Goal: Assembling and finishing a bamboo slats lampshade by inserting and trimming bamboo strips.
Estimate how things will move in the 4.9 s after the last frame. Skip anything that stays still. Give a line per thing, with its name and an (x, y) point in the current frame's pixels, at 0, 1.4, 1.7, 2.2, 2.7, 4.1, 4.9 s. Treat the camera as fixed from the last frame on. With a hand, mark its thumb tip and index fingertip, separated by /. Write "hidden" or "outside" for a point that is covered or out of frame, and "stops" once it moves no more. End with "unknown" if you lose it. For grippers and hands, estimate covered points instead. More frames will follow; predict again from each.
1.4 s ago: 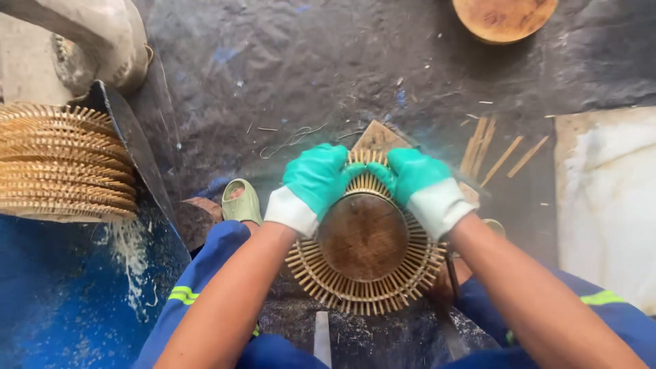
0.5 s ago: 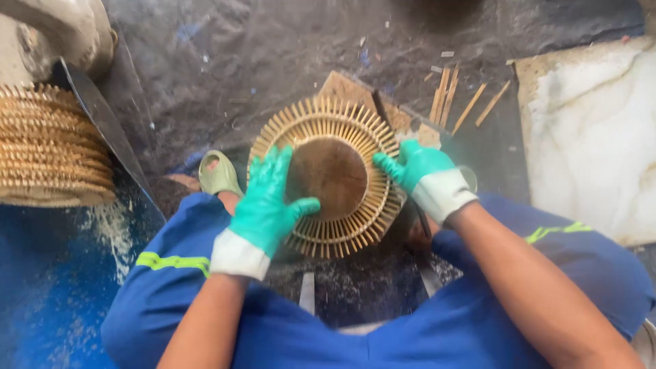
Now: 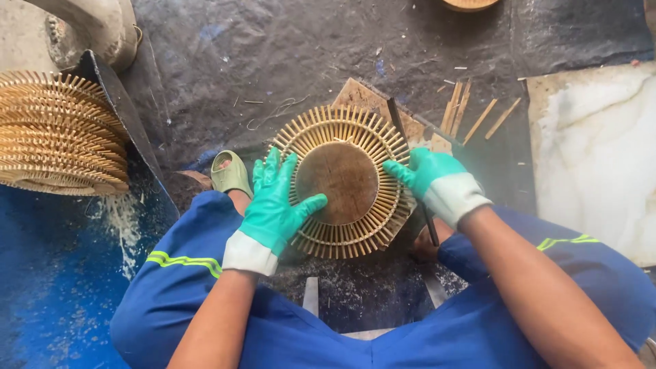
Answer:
left hand: (321, 204)/(289, 158) (324, 193)/(280, 147) (297, 182)/(255, 157) (299, 175)/(269, 155) (325, 179)/(268, 132) (336, 195)/(290, 147) (331, 193)/(303, 142)
right hand: (389, 167)/(416, 171) (409, 136)/(418, 140) (421, 174)/(419, 190) (401, 167)/(423, 174) (399, 160)/(418, 175) (434, 183)/(453, 185) (417, 192)/(425, 178)

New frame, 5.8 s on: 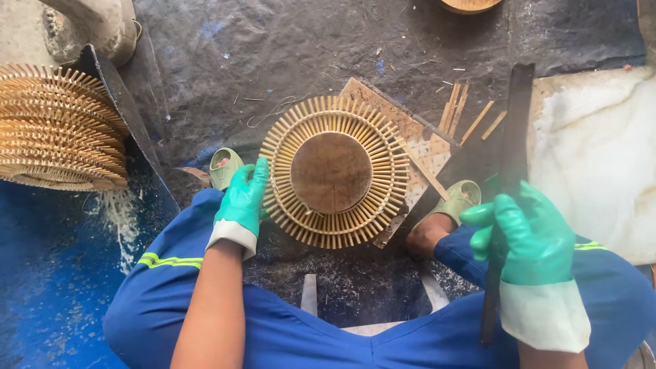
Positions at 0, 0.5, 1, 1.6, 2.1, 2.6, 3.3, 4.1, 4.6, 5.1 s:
round bamboo spoked lampshade frame: (333, 172) (339, 166) (337, 167) (335, 169) (341, 178) (340, 178) (340, 180) (332, 176) (336, 181) (347, 188)
dark round wooden disc: (331, 172) (337, 165) (337, 167) (334, 168) (340, 176) (337, 175) (339, 179) (331, 175) (335, 180) (345, 187)
long dark metal blade: (506, 200) (551, 202) (486, 305) (505, 308) (536, 303) (561, 322) (530, 307) (440, 327) (468, 275) (420, 159)
left hand: (262, 161)/(256, 167) (294, 158)/(255, 141) (339, 188)/(294, 140) (337, 194)/(296, 142) (340, 201)/(319, 150) (335, 202)/(318, 158) (340, 212)/(322, 161) (338, 211)/(312, 160) (320, 202)/(281, 165) (281, 193)/(262, 191)
right hand: (501, 197)/(499, 180) (521, 216)/(528, 187) (407, 260)/(399, 237) (423, 251)/(418, 225) (442, 250)/(437, 226) (459, 259)/(455, 233) (440, 262)/(435, 238) (427, 271)/(409, 255) (464, 233)/(448, 211) (400, 166)/(399, 160)

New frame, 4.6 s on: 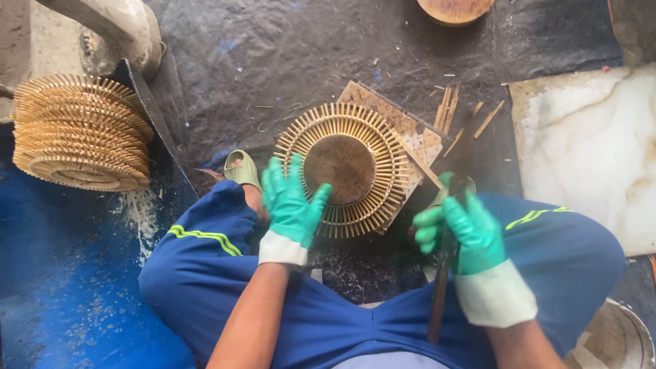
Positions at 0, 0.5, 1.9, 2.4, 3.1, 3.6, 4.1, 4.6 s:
round bamboo spoked lampshade frame: (340, 170) (349, 176) (337, 166) (392, 168) (342, 158) (337, 159) (338, 159) (339, 165)
dark round wooden disc: (339, 169) (348, 175) (338, 163) (414, 161) (346, 157) (340, 160) (341, 161) (341, 166)
long dark metal blade: (451, 231) (411, 148) (394, 142) (435, 166) (478, 210) (464, 243) (445, 261) (440, 257)
left hand: (326, 189)/(292, 155) (291, 181)/(274, 181) (292, 161)/(274, 159) (375, 175)/(377, 151) (358, 161)/(341, 137) (366, 187)/(355, 127) (366, 195)/(358, 126) (367, 198)/(363, 129)
right hand: (448, 198)/(436, 187) (395, 154)/(395, 151) (380, 149)/(389, 148) (423, 143)/(413, 140) (496, 182)/(512, 155) (478, 208)/(444, 204) (448, 218)/(426, 220) (443, 213)/(422, 218)

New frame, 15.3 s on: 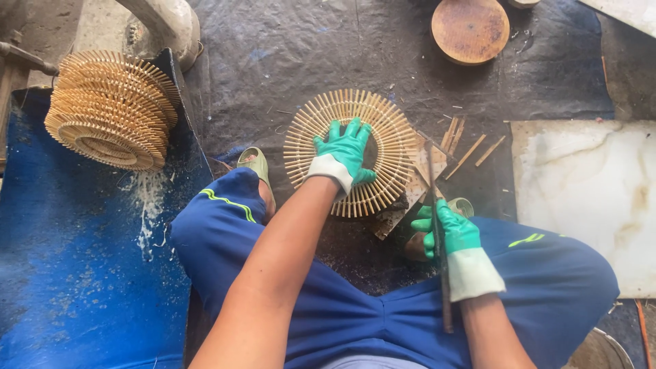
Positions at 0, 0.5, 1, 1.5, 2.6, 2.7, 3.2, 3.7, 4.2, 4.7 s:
left hand: (374, 180)/(367, 124) (373, 175)/(371, 128) (373, 179)/(366, 123) (373, 176)/(371, 125) (370, 176)/(374, 131) (370, 175)/(369, 126) (373, 170)/(370, 127) (371, 174)/(374, 131) (373, 171)/(377, 134) (372, 171)/(366, 124)

